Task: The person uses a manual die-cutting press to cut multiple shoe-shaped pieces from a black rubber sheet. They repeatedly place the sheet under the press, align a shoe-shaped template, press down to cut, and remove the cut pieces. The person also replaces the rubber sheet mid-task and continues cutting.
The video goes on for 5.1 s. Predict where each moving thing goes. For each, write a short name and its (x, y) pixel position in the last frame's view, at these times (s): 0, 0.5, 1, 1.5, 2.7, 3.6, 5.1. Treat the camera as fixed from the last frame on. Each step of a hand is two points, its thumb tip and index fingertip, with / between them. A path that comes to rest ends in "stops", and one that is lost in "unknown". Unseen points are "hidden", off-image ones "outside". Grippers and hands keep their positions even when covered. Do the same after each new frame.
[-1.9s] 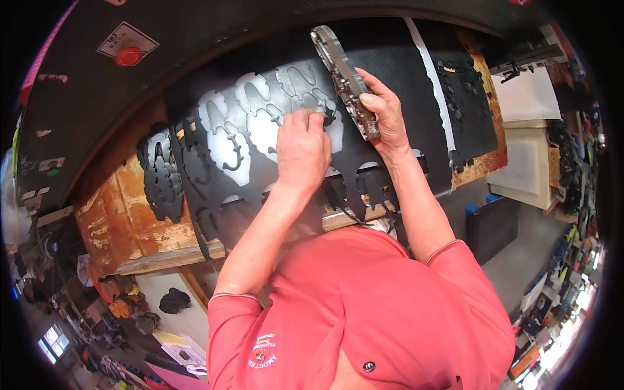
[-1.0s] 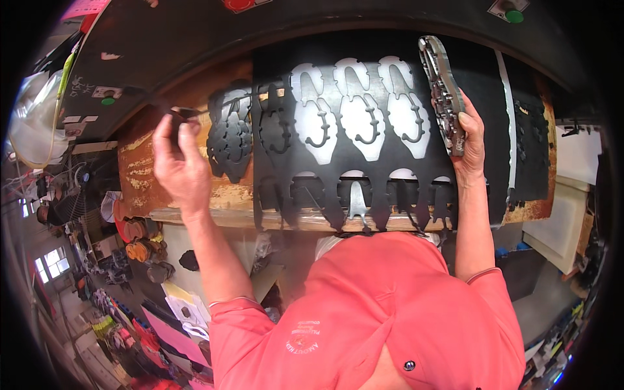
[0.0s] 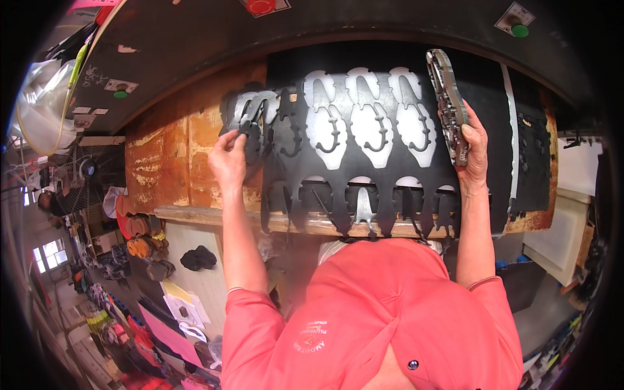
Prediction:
shoe-shaped metal cutting die: (449, 105) (449, 105) (445, 109) (445, 114) hidden (447, 130) (475, 115)
worn wooden sliding press table: (351, 154) (351, 154) (351, 154) (351, 154) (388, 169) (388, 154) (407, 158)
left hand: (242, 136)/(234, 130) (313, 129)/(301, 107) (354, 138)/(343, 106) (358, 162)/(356, 139) (394, 201)/(382, 204) (391, 206)/(382, 211) (466, 151)/(462, 139)
right hand: (464, 127)/(452, 98) (459, 123)/(452, 97) (433, 139)/(447, 110) (443, 139)/(455, 116) (475, 196)/(476, 199) (469, 197)/(469, 199) (478, 127)/(472, 106)

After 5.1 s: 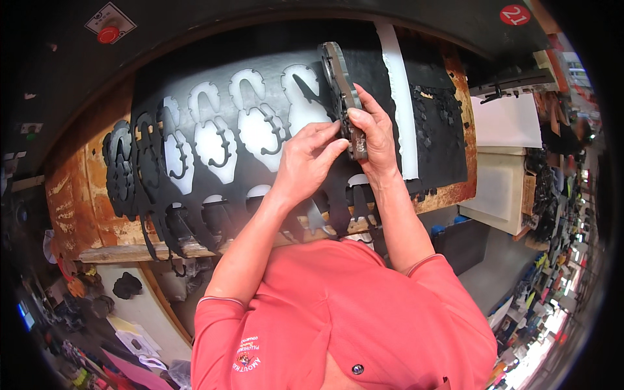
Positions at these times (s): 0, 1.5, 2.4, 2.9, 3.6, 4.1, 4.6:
shoe-shaped metal cutting die: (344, 98) (350, 93) (357, 113) hidden hidden (357, 113) (375, 100)
black rubber shoe cutout: (326, 97) (122, 167) stops
left hand: (339, 141)/(335, 128) (181, 156)/(168, 144) (275, 211)/(272, 216) (270, 195)/(261, 206) (275, 199)/(263, 211) (294, 194)/(281, 203) (332, 162)/(325, 137)
right hand: (350, 111)/(346, 88) (340, 125)/(355, 92) (353, 133)/(373, 101) (397, 150)/(399, 149) (374, 168)/(376, 167) (355, 132)/(380, 99) (373, 120)/(377, 90)

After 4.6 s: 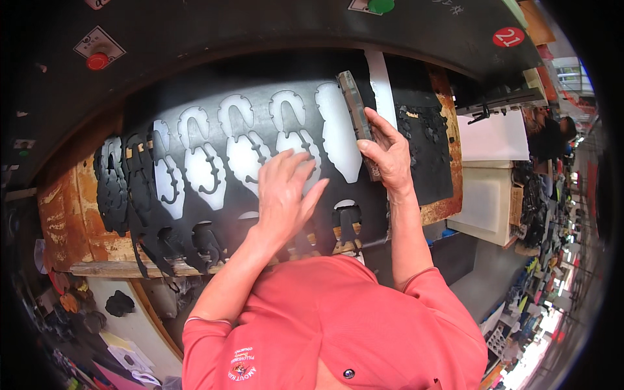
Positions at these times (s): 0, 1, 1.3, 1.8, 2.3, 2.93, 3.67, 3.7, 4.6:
shoe-shaped metal cutting die: (360, 123) (369, 121) (369, 120) (367, 120) (364, 120) (357, 117) (424, 129) (438, 125) (372, 109)
black rubber sheet with cutouts: (261, 183) (261, 183) (261, 183) (261, 183) (261, 183) (261, 183) (268, 179) (269, 179) (264, 171)
black rubber shoe cutout: hidden (337, 128) (330, 130) (340, 129) (227, 138) (116, 176) (110, 183) stops
left hand: (318, 184)/(311, 160) (318, 139)/(317, 133) (252, 157)/(259, 156) (351, 163)/(336, 141) (224, 171)/(229, 172) (115, 194)/(116, 197) (289, 179)/(274, 144) (289, 180)/(274, 144) (323, 221)/(312, 187)
right hand: (357, 142)/(362, 112) (371, 127)/(370, 107) (370, 128)/(370, 107) (364, 129)/(369, 106) (361, 135)/(372, 108) (350, 137)/(362, 107) (448, 140)/(422, 105) (469, 146)/(439, 105) (362, 134)/(376, 106)

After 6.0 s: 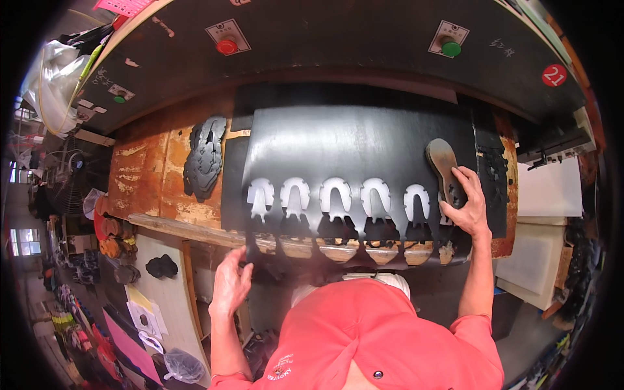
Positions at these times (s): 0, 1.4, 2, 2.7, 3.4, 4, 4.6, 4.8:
shoe-shaped metal cutting die: (447, 175) (463, 174) (323, 126) (300, 130) (289, 142) stops
left hand: (249, 265)/(243, 251) (287, 173)/(277, 150) (286, 172)/(277, 145) (273, 179)/(265, 148) (274, 221)/(272, 222) (283, 207)/(277, 213) (286, 207)/(277, 212) (289, 210)/(277, 214)
right hand: (446, 204)/(455, 171) (454, 192)/(468, 165) (304, 149)/(322, 120) (276, 157)/(290, 128) (330, 173)/(344, 151) (451, 157)/(447, 162) (406, 183)/(410, 199) (407, 187)/(410, 201)

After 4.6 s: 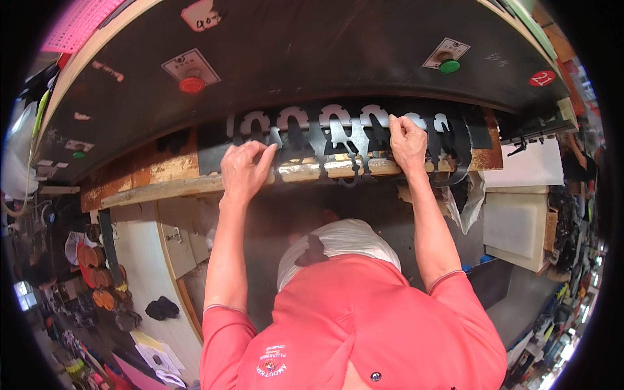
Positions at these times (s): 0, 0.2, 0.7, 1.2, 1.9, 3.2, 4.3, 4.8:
shoe-shaped metal cutting die: (271, 94) (271, 94) (271, 94) (277, 87) (302, 81) (295, 82) (305, 83) (304, 95)
worn wooden sliding press table: (297, 135) (296, 134) (284, 137) (279, 136) (279, 136) (279, 136) (279, 136) (300, 135)
black rubber shoe cutout: hidden hidden hidden hidden (308, 105) (189, 132) (184, 136) (184, 136)
left hand: (273, 148)/(263, 156) (277, 151)/(264, 158) (282, 165)/(272, 172) (251, 122)/(250, 99) (288, 104)/(290, 102) (172, 130)/(167, 133) (276, 169)/(274, 153) (281, 158)/(276, 158)
right hand: (390, 116)/(396, 133) (391, 120)/(396, 135) (373, 102)/(372, 105) (263, 112)/(277, 80) (300, 84)/(304, 76) (294, 92)/(300, 78) (305, 123)/(319, 92) (419, 56)/(418, 65)

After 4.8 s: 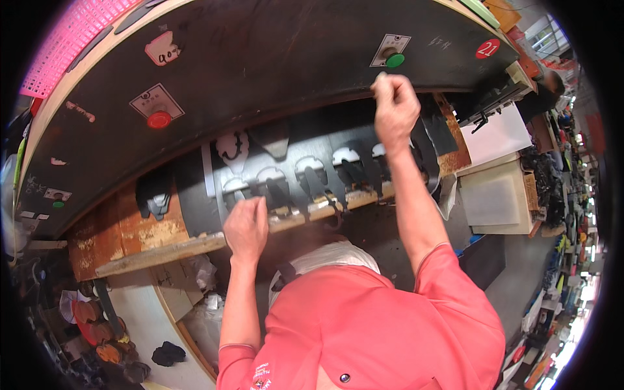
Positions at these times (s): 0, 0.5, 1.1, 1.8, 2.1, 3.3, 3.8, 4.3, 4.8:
shoe-shaped metal cutting die: (272, 135) hidden hidden (268, 120) (285, 114) (294, 110) (297, 110) (291, 116) (280, 117)
worn wooden sliding press table: (273, 171) (280, 177) (265, 178) (254, 151) stops
left hand: (263, 201)/(259, 202) (258, 188)/(253, 191) (267, 197)/(259, 195) (258, 164)/(254, 142) (280, 155)/(270, 140) (163, 190)/(165, 191) (277, 168)/(260, 138) (258, 178)/(240, 149) (251, 179)/(235, 151)
right hand: (378, 76)/(377, 84) (351, 154)/(361, 164) (362, 155)/(368, 165) (270, 154)/(272, 121) (291, 129)/(293, 111) (305, 119)/(301, 108) (303, 121)/(304, 109) (291, 149)/(295, 117) (284, 152)/(285, 119)

